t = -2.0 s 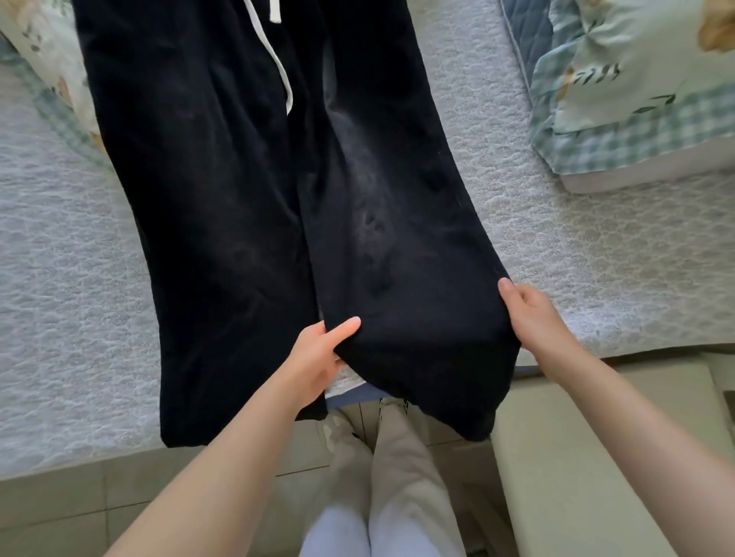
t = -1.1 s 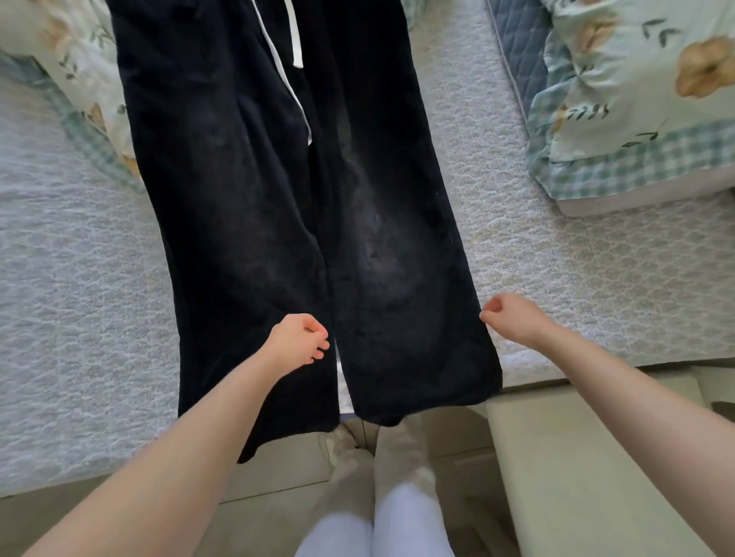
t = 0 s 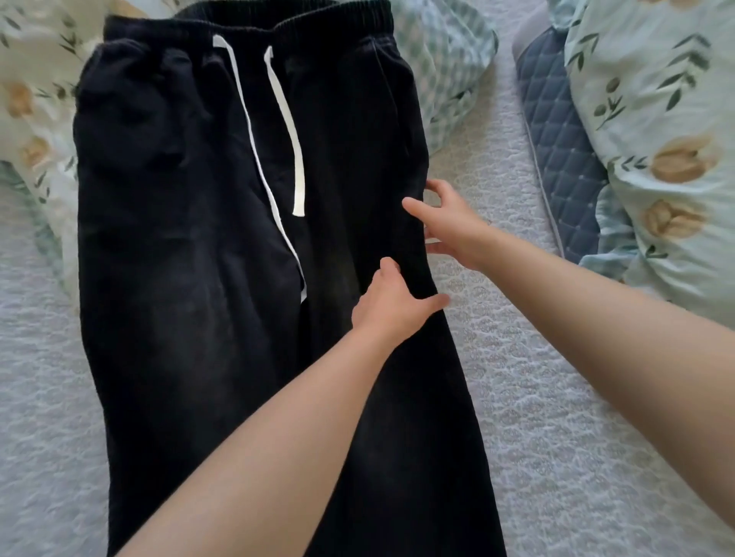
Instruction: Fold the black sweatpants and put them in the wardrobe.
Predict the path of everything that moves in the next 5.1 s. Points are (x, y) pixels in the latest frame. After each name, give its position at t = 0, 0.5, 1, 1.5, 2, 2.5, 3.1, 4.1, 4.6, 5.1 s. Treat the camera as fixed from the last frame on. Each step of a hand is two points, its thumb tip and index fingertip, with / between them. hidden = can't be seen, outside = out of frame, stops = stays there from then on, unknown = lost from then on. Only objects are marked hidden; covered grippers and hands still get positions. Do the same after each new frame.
black sweatpants: (270, 310) (239, 278) (170, 293) (160, 288) (156, 261) (204, 261) (169, 307) (196, 374) (198, 383) (195, 396)
left hand: (447, 295)/(395, 264) (357, 294)/(366, 278) (126, 320)/(150, 280) (67, 329)/(104, 298) (55, 106)/(88, 132) (92, 103)/(97, 84) (94, 317)/(86, 311) outside outside outside
right hand: (405, 201)/(414, 184) (361, 121)/(375, 131) (148, 32)/(159, 22) (25, 87)/(80, 71) (157, 19)/(225, 20) (251, 51)/(247, 64) (278, 280)/(288, 285) outside outside outside

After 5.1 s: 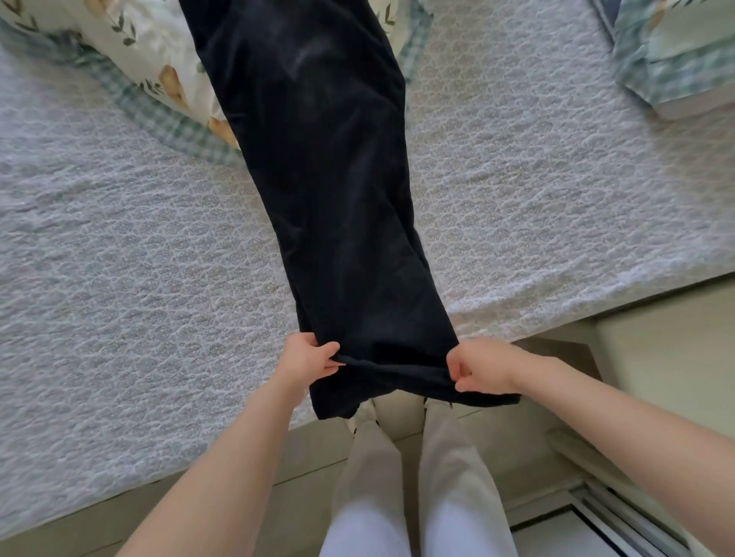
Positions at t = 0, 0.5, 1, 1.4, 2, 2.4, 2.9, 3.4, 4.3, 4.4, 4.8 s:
black sweatpants: (333, 172) (330, 180) (327, 183) (330, 184) (337, 183) (339, 184) (336, 188) (340, 204) (352, 253) (347, 247) (325, 148)
left hand: (334, 345)/(337, 341) (326, 369)/(337, 346) (332, 366)/(330, 356) (322, 377)/(327, 360) (324, 368)/(327, 359) (343, 398)/(351, 379) (337, 401)/(337, 385) (349, 448)/(345, 418) (334, 515)/(313, 484) (324, 496)/(322, 465) (243, 281)/(253, 278)
right hand: (457, 381)/(458, 382) (436, 290)/(432, 293) (431, 292)/(429, 293) (443, 295)/(444, 299) (434, 333)/(426, 327) (450, 366)/(439, 363) (460, 342)/(472, 347) (473, 375)/(453, 368) (504, 448)/(490, 441) (500, 430)/(493, 409) (487, 221)/(475, 224)

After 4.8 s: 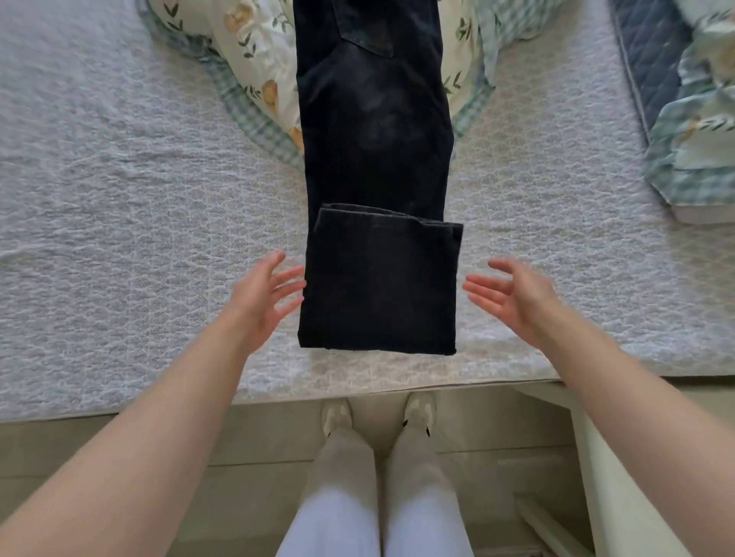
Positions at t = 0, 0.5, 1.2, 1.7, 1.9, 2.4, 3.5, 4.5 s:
black sweatpants: (377, 172) (376, 179) (380, 189) (424, 194) (446, 244) (472, 282) (420, 208) (427, 204)
left hand: (283, 258)/(290, 259) (327, 333)/(328, 322) (333, 377)/(317, 326) (356, 445)/(363, 377) (380, 521)/(386, 444) (415, 516)/(417, 497) (395, 299)/(392, 294) (479, 278)/(476, 217)
right hand: (494, 263)/(484, 265) (429, 319)/(430, 322) (458, 346)/(471, 313) (523, 430)/(516, 351) (590, 457)/(548, 411) (591, 466)/(576, 444) (479, 286)/(470, 271) (483, 302)/(476, 275)

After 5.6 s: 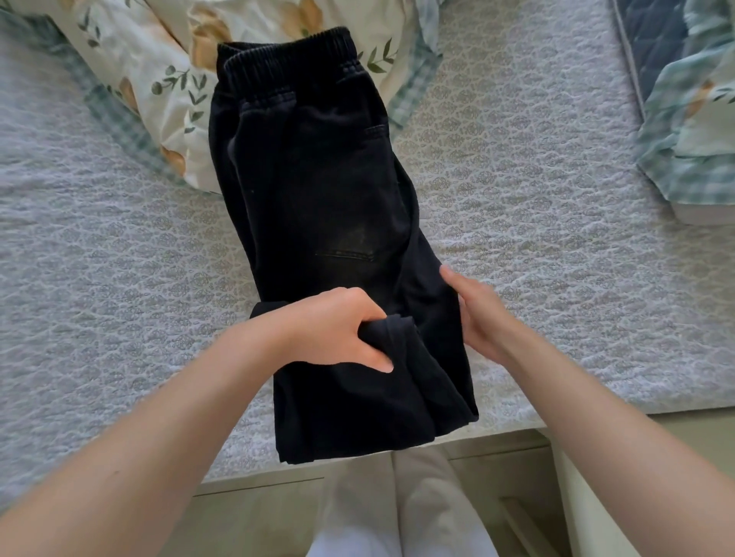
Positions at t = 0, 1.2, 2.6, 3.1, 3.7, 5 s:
black sweatpants: (339, 253) (331, 225) (391, 308) (384, 308) (385, 312) (377, 294)
left hand: (395, 367)/(379, 357) (353, 270)/(359, 244) (306, 357)/(329, 357) (307, 367)/(321, 355) (297, 234)/(286, 247) (258, 290)/(263, 316)
right hand: (434, 276)/(422, 287) (455, 278)/(426, 251) (472, 308)/(451, 326) (479, 303)/(481, 330) (417, 211)/(426, 218) (477, 180)/(475, 204)

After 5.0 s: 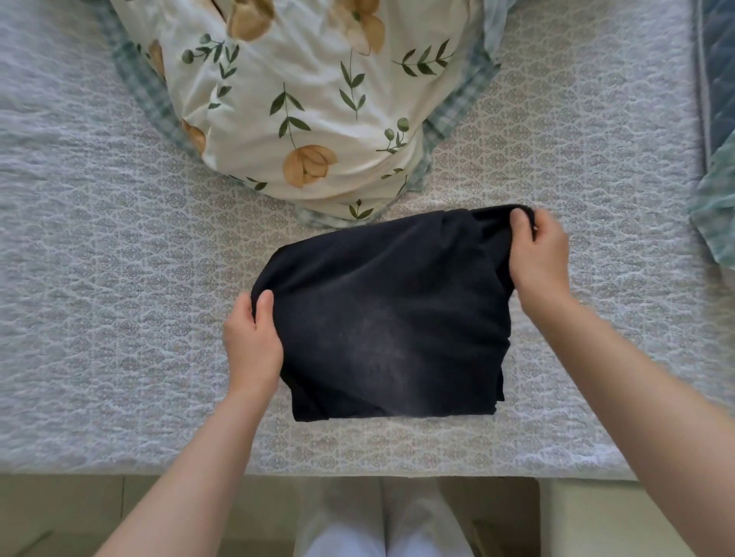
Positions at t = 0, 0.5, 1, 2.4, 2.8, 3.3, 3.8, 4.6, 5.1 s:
black sweatpants: (390, 316) (392, 320) (399, 317) (404, 316) (398, 318) (398, 320) (339, 356) outside outside
left hand: (266, 291)/(267, 320) (249, 300)/(259, 319) (298, 273)/(313, 264) (351, 265)/(300, 229) (336, 281)/(295, 242) (324, 310)/(323, 316) (208, 385)/(246, 372) outside unknown
right hand: (518, 210)/(511, 235) (498, 256)/(501, 273) (488, 212)/(481, 235) (494, 239)/(519, 228) (489, 262)/(492, 288) (494, 283)/(468, 303) (466, 288)/(433, 319) outside unknown

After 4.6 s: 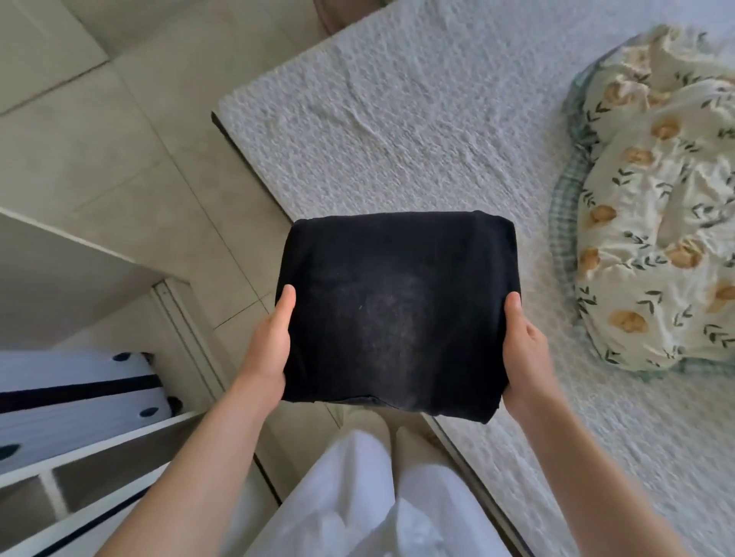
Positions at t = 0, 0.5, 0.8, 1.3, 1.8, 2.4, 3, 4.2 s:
black sweatpants: (397, 312) (228, 265) (120, 232) outside outside outside outside outside
left hand: (294, 284)/(318, 298) (97, 285)/(147, 294) outside/(41, 307) outside outside unknown
right hand: (509, 293)/(477, 305) (306, 198)/(302, 223) (174, 138)/(182, 169) outside outside unknown

